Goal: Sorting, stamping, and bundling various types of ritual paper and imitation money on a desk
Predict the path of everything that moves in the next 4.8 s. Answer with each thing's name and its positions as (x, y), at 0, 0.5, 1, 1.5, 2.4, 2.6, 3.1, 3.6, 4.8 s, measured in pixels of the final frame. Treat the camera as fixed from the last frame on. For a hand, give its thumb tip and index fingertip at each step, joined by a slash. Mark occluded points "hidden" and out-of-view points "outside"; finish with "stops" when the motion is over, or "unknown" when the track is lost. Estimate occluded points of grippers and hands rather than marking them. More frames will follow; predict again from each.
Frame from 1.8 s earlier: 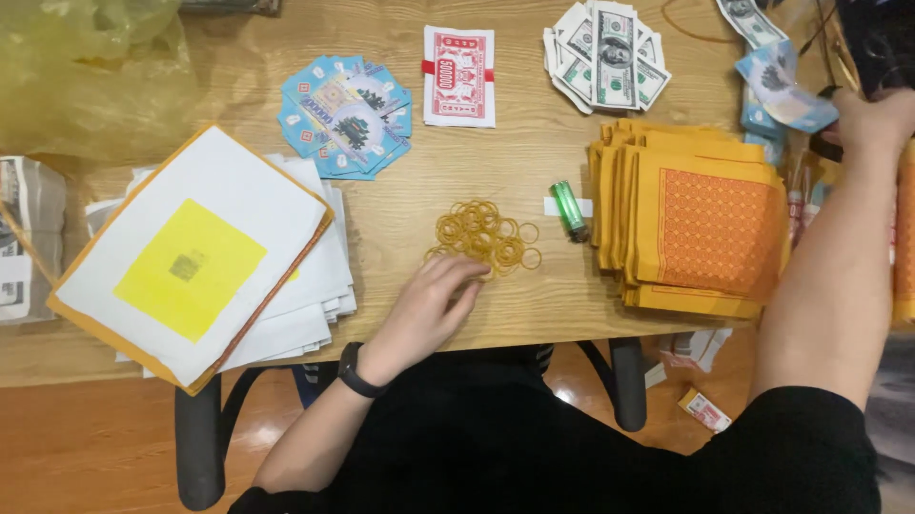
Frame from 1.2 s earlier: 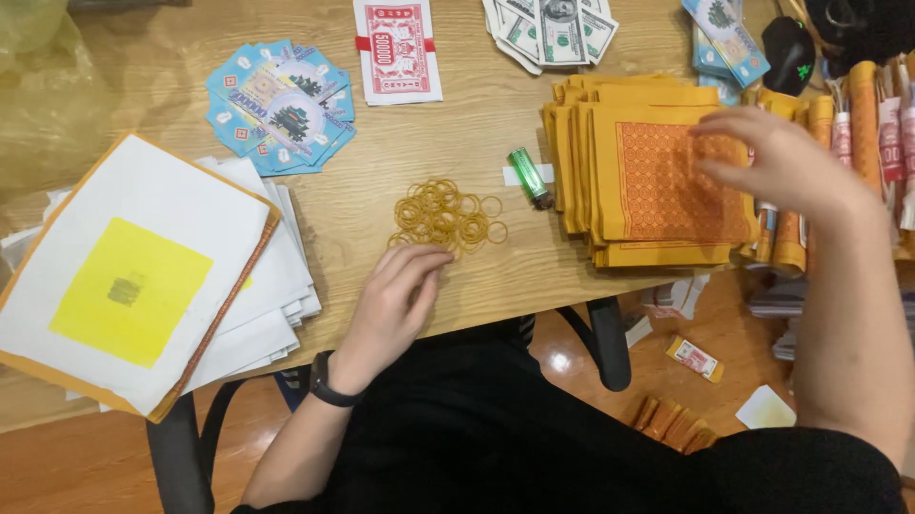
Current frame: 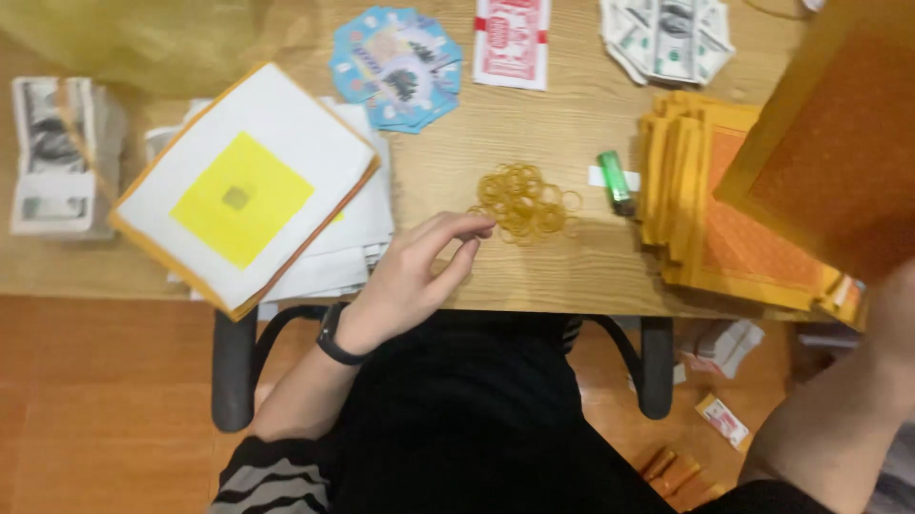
orange patterned joss paper sheets: (844, 150) (586, 171) (902, 83) (764, 199) (757, 208) stops
bundle of orange and white-yellow joss paper: (242, 193) (242, 193) (242, 193) (237, 177) (253, 201) (315, 199) (502, 211) (566, 315) (384, 231)
blue imitation banknote: hidden hidden hidden hidden hidden hidden hidden (370, 70) (365, 9)
left hand: (475, 242)/(496, 224) (318, 226)/(299, 192) (322, 224)/(308, 188) (297, 236)/(323, 187) (289, 248)/(311, 213) (343, 279)/(364, 246) (411, 225)/(420, 206) (484, 292)/(517, 265) (360, 237)/(376, 211)
right hand: (878, 194)/(877, 186) (619, 165)/(618, 136) outside (729, 273)/(739, 235) (356, 107)/(323, 152) (381, 173)/(380, 145) (579, 204)/(580, 131) (622, 222)/(603, 238) outside

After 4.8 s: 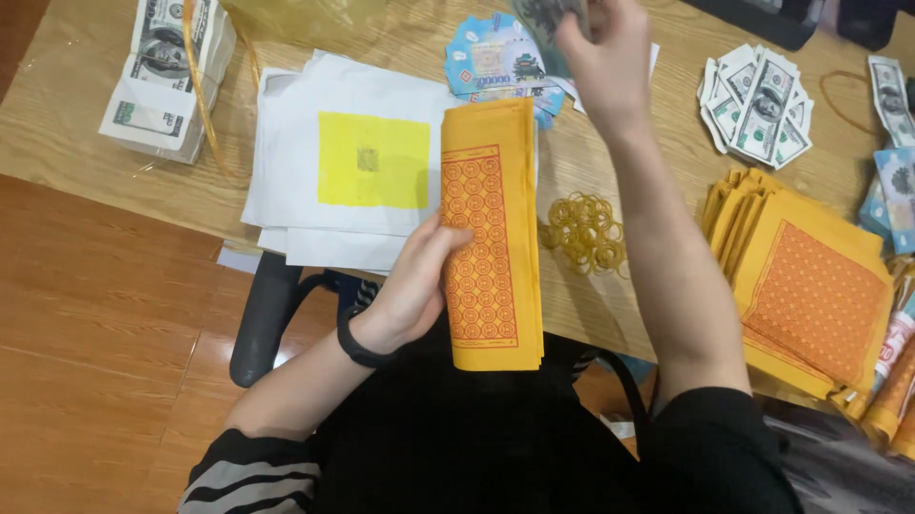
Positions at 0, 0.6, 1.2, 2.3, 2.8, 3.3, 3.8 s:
bundle of orange and white-yellow joss paper: (490, 236) (562, 276) (546, 275) (578, 187) (507, 210) (490, 197) (492, 206)
blue imitation banknote: (550, 26) (558, 287) (536, 290) (565, 209) (497, 231) (482, 226) (486, 232)
imitation hundred-dollar bill: (765, 107) (765, 107) (763, 113) (631, 185) hidden hidden hidden
red and white 500000 paper notes: (636, 71) (636, 71) (636, 71) (636, 71) (636, 71) (595, 66) (612, 85)
left hand: (468, 235)/(485, 214) (530, 242)/(555, 232) (523, 273)/(537, 251) (555, 189)/(562, 153) (487, 216)/(495, 184) (470, 209)/(479, 176) (472, 214)/(482, 174)
right hand: (569, 16)/(557, 17) (582, 306)/(558, 304) (781, 76)/(774, 91) (624, 204)/(607, 194) (649, 64)/(633, 57) (593, 66)/(621, 58) (616, 84)/(650, 77)

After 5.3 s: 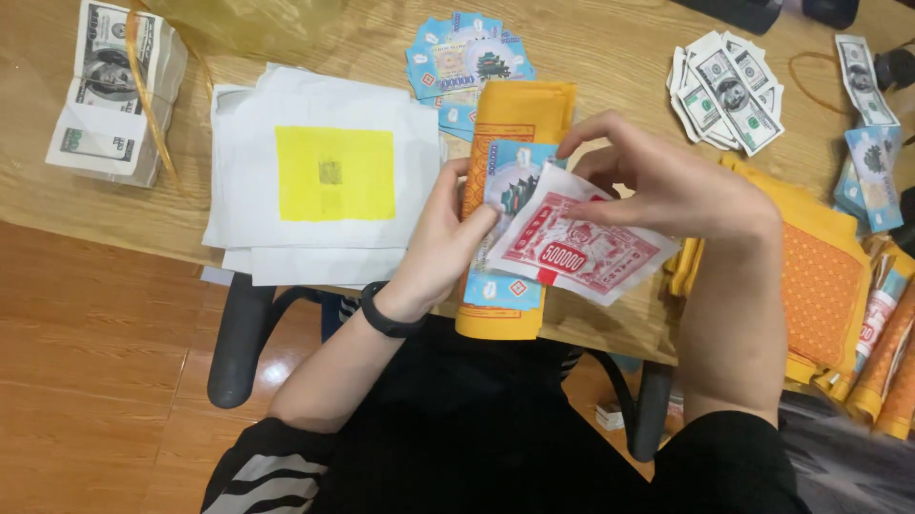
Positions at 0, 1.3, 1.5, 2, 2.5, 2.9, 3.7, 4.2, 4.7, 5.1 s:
bundle of orange and white-yellow joss paper: (512, 208) (485, 173) (476, 162) (504, 195) (481, 172) (470, 170) (550, 194) (524, 203) (569, 284) (582, 297)
blue imitation banknote: (509, 217) (494, 195) (483, 184) (507, 224) (490, 195) (478, 189) (540, 226) (517, 230) (550, 300) (559, 315)
red and white 500000 paper notes: (580, 236) (601, 174) (583, 160) (643, 223) (618, 191) (599, 192) (596, 236) (578, 237) (595, 314) (626, 339)
left hand: (493, 206)/(489, 168) (491, 206)/(453, 170) (483, 207)/(441, 172) (500, 220)/(473, 177) (490, 201)/(450, 163) (484, 210)/(442, 174) (527, 214)/(525, 186) (501, 208)/(506, 188) (554, 287)/(566, 268) (565, 300)/(581, 277)
right hand: (573, 214)/(568, 163) (523, 270)/(544, 167) (546, 270)/(552, 193) (643, 159)/(658, 154) (529, 259)/(567, 160) (492, 269)/(530, 151) (552, 203)/(576, 181) (621, 244)/(623, 237) (614, 274)/(618, 253) (570, 300)/(590, 274)

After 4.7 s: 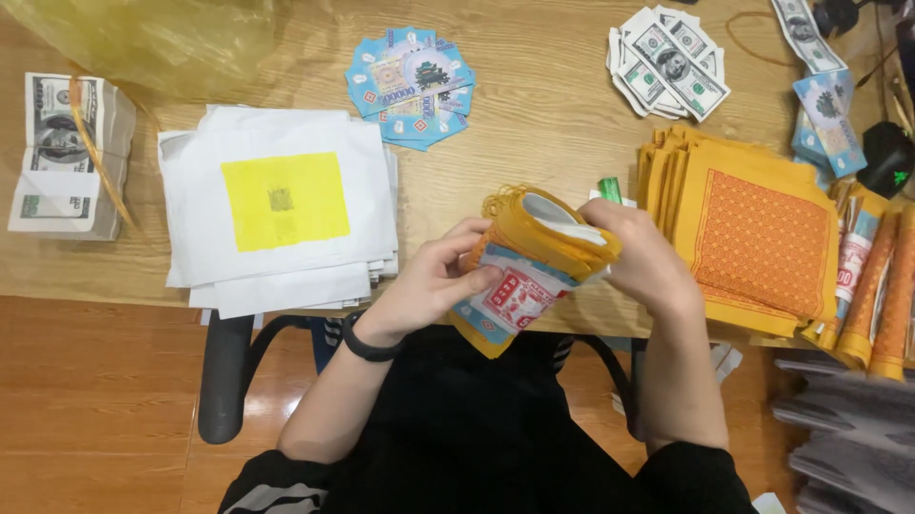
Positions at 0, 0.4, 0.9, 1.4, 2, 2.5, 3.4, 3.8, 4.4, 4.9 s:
bundle of orange and white-yellow joss paper: (526, 271) (533, 282) (515, 263) (404, 223) (421, 256) (492, 285) (525, 306) (510, 292) (567, 206) (496, 196)
blue imitation banknote: (510, 290) (514, 302) (502, 278) (358, 192) (418, 278) (473, 308) (499, 324) (491, 310) (550, 233) (551, 219)
red and white 500000 paper notes: (518, 293) (529, 306) (517, 281) (428, 250) (452, 310) (490, 324) (512, 330) (508, 320) (575, 239) (533, 224)
yellow rubber band: hidden hidden hidden (559, 214) (476, 289) hidden hidden hidden (504, 253) (514, 225)
left hand: (503, 276)/(512, 256) (513, 286)/(528, 262) (498, 250)/(503, 249) (392, 220)/(416, 221) (414, 259)/(435, 242) (467, 284)/(486, 263) (497, 307)/(510, 285) (490, 280)/(503, 270) (516, 265)/(501, 241) (526, 234)/(522, 232)
right hand: (575, 255)/(575, 235) (524, 286)/(538, 258) (514, 284)/(510, 249) (568, 221)/(565, 214) (480, 303)/(470, 292) (490, 314)/(494, 306) (514, 312)/(533, 273) (567, 295)/(552, 288) (565, 213)/(584, 216) (534, 215)/(531, 220)

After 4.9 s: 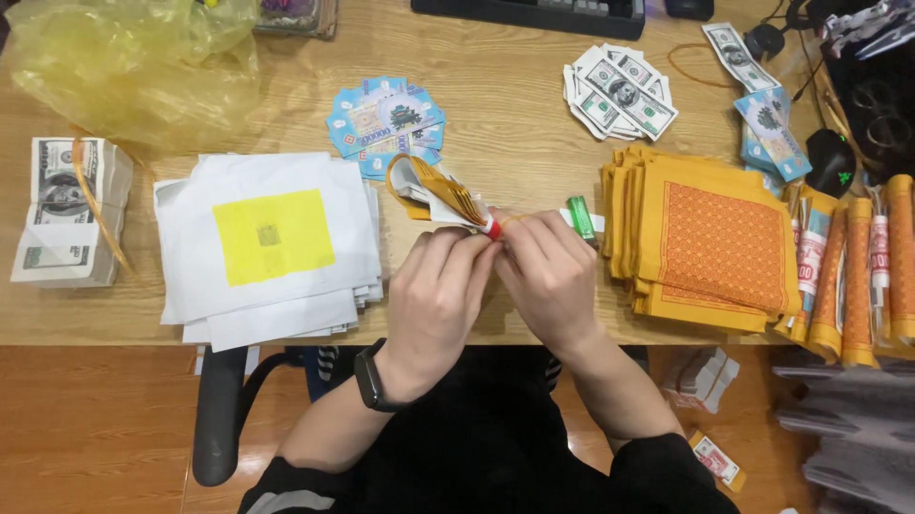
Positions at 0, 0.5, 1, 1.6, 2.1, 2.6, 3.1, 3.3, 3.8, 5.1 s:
orange patterned joss paper sheets: (719, 246) (719, 246) (719, 246) (719, 246) (719, 246) (719, 246) (719, 246) (719, 246) (719, 246) (625, 153)
bundle of orange and white-yellow joss paper: (457, 207) (536, 261) (534, 184) (563, 212) (500, 239) outside outside outside outside hidden
blue imitation banknote: (516, 229) (517, 217) (518, 206) (539, 235) (488, 263) outside hidden hidden hidden hidden
red and white 500000 paper notes: (492, 228) (493, 223) (526, 208) (559, 234) (517, 264) outside outside outside outside hidden
yellow rubber band: (483, 237) (491, 212) (498, 189) (518, 225) hidden hidden hidden hidden hidden hidden
left hand: (493, 243)/(489, 241) (380, 297)/(410, 249) (474, 226)/(461, 169) (492, 255)/(482, 204) (473, 210)/(454, 188) (437, 222)/(438, 197) (427, 234)/(433, 217) (424, 239)/(436, 227) (430, 252)/(440, 244) (289, 241)/(288, 222)
right hand: (500, 227)/(497, 231) (621, 266)/(524, 239) (557, 190)/(535, 200) (541, 238)/(558, 267) (528, 315)/(508, 245) outside outside outside (814, 273)/(823, 248) (689, 162)/(690, 182)

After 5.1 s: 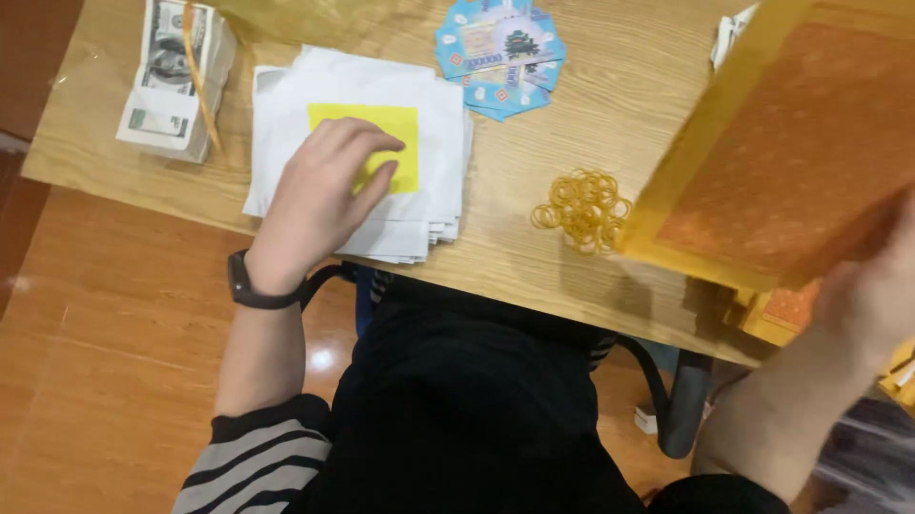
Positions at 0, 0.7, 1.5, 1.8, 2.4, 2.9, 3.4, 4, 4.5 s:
orange patterned joss paper sheets: (793, 150) (597, 193) stops
white joss paper sheets with yellow square: (362, 148) (362, 148) (361, 169) (362, 172) (361, 190) (361, 199) (550, 189) (603, 181) (601, 191)
left hand: (391, 168)/(395, 147) (382, 88)/(368, 94) (366, 91)/(360, 93) (379, 96)/(369, 98) (384, 120)/(369, 124) (390, 134)/(381, 131) (538, 129)/(533, 120) (563, 140)/(553, 144) (557, 150)/(548, 152)
right hand: (876, 178)/(868, 204) (664, 200)/(667, 178) (679, 188)/(683, 158) (679, 191)/(676, 166) (659, 195)/(655, 170) (658, 198)/(656, 171) (616, 288)/(637, 196) (667, 191)/(667, 171) (684, 182)/(677, 170)

